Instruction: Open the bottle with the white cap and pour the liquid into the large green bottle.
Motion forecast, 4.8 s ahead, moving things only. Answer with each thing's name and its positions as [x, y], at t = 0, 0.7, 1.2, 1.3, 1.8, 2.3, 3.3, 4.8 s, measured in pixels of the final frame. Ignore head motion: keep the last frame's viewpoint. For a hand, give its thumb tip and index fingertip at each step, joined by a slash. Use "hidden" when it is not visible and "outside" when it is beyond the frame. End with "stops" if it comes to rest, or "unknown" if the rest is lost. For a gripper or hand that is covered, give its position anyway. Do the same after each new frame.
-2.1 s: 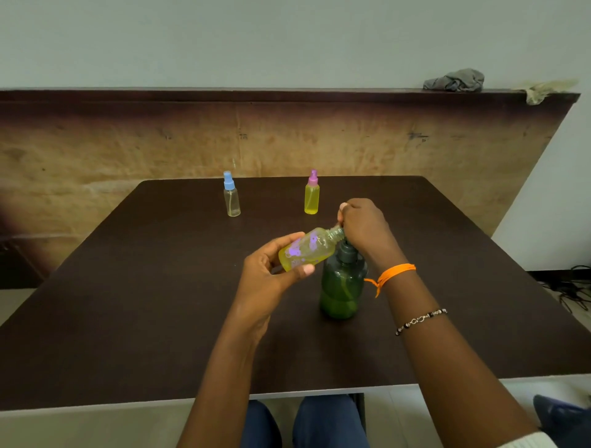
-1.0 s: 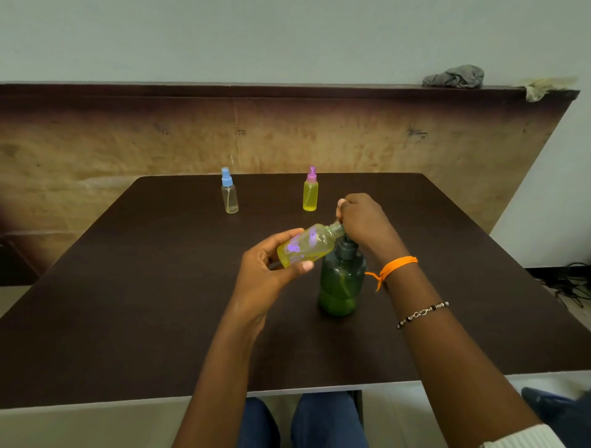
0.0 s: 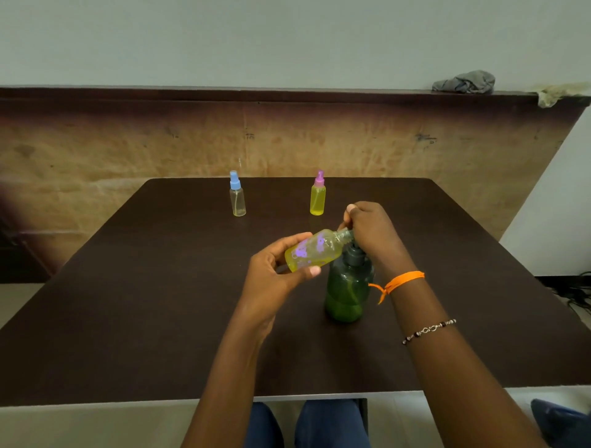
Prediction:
right hand: [348, 208]/[341, 224] [347, 203]/[338, 221] [342, 207]/[338, 226] [344, 212]/[341, 226] [340, 206]/[341, 224] [345, 208]/[343, 224] [344, 213]/[343, 225] [339, 217]/[338, 229]

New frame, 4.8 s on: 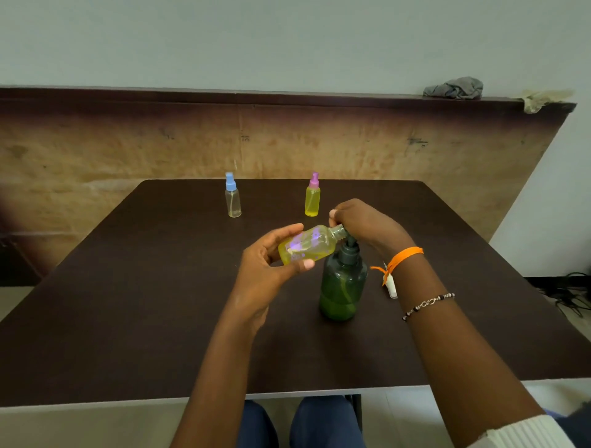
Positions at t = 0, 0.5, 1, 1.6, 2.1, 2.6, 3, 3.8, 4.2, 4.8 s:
right hand: [334, 218]/[333, 229] [331, 209]/[329, 225] [334, 207]/[333, 225] [333, 204]/[331, 222] [339, 205]/[334, 219] [337, 206]/[337, 223] [337, 212]/[339, 229] [338, 211]/[337, 221] stops

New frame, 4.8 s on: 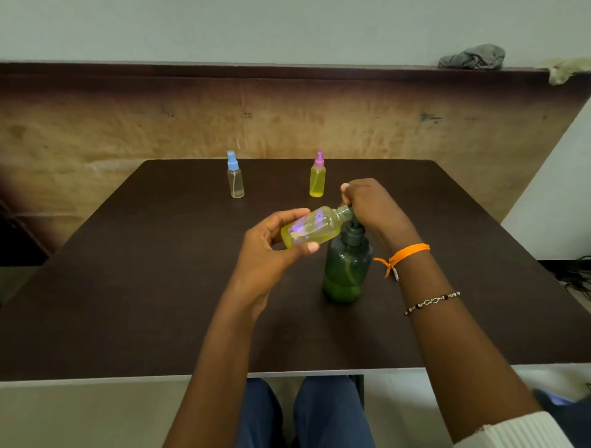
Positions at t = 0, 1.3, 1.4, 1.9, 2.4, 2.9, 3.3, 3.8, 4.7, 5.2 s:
right hand: [344, 187]/[345, 201] [341, 189]/[333, 207] [339, 186]/[330, 206] [343, 188]/[332, 205] [347, 194]/[333, 198] [343, 193]/[332, 202] [352, 203]/[341, 213] [340, 193]/[333, 213] [337, 189]/[335, 208] [339, 186]/[338, 206]

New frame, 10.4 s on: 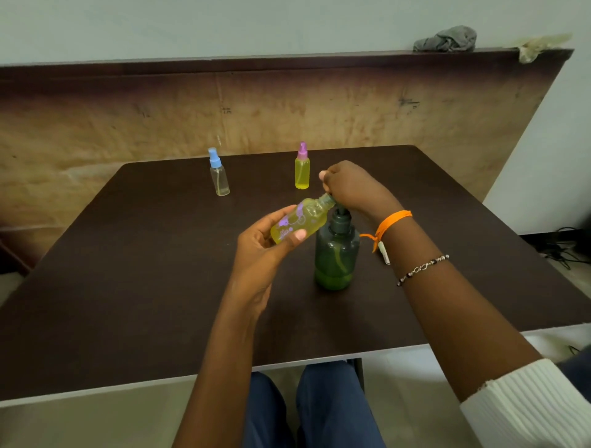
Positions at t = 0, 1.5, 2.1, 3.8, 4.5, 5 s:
right hand: [321, 174]/[326, 191] [324, 177]/[326, 190] [326, 178]/[331, 196] [341, 194]/[322, 211] [340, 186]/[323, 213] [340, 179]/[321, 206]

